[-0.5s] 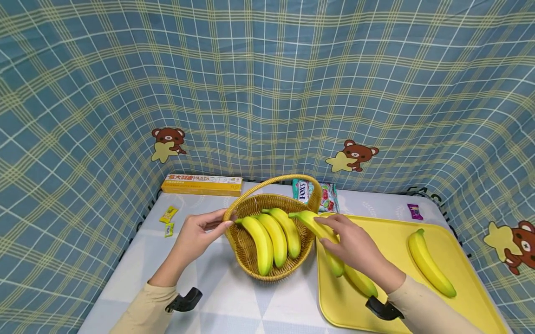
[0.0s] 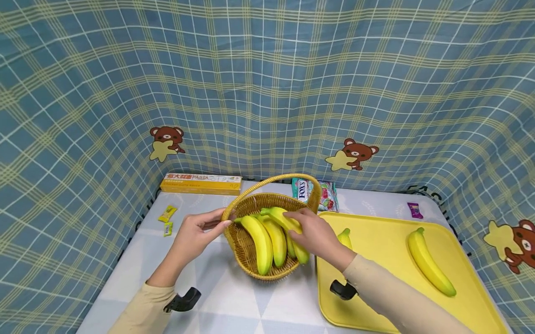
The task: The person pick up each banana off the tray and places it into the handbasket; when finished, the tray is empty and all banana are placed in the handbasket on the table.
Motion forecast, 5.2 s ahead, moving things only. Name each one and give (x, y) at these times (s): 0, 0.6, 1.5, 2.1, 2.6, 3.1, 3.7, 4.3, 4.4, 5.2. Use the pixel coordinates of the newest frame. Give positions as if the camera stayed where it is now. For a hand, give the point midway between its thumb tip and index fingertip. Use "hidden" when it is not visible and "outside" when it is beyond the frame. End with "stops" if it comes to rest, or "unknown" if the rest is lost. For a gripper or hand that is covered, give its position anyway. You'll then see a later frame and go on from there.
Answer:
yellow banana: (292, 232) (277, 232) stops
yellow banana: (346, 249) (346, 249) (346, 249) (346, 249) (346, 249) (346, 249) (354, 267) (352, 258) (351, 256) (331, 251)
right hand: (284, 223) (267, 222) (264, 224) (273, 226) (302, 233) (338, 242) (342, 257) (340, 250) (338, 247) (317, 244)

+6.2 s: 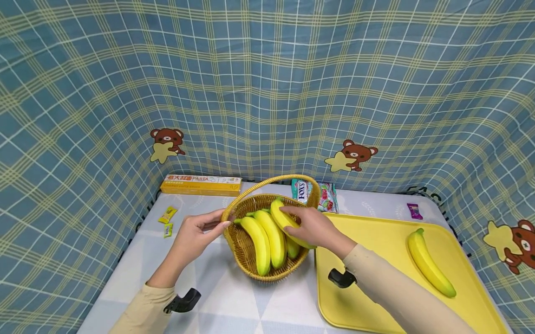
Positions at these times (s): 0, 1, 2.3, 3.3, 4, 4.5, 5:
right hand: (279, 219) (275, 214) (278, 214) (281, 220) (319, 229) (375, 238) (414, 250)

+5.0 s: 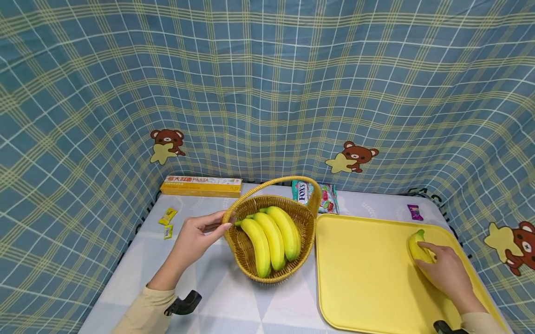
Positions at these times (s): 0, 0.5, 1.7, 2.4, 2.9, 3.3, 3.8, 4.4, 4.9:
yellow banana: (426, 264) (427, 265) (386, 253) (341, 253) (301, 239) (268, 239) (248, 248) stops
right hand: (415, 252) (416, 256) (380, 247) (334, 247) (293, 231) (259, 226) (236, 230) (233, 236) (238, 245)

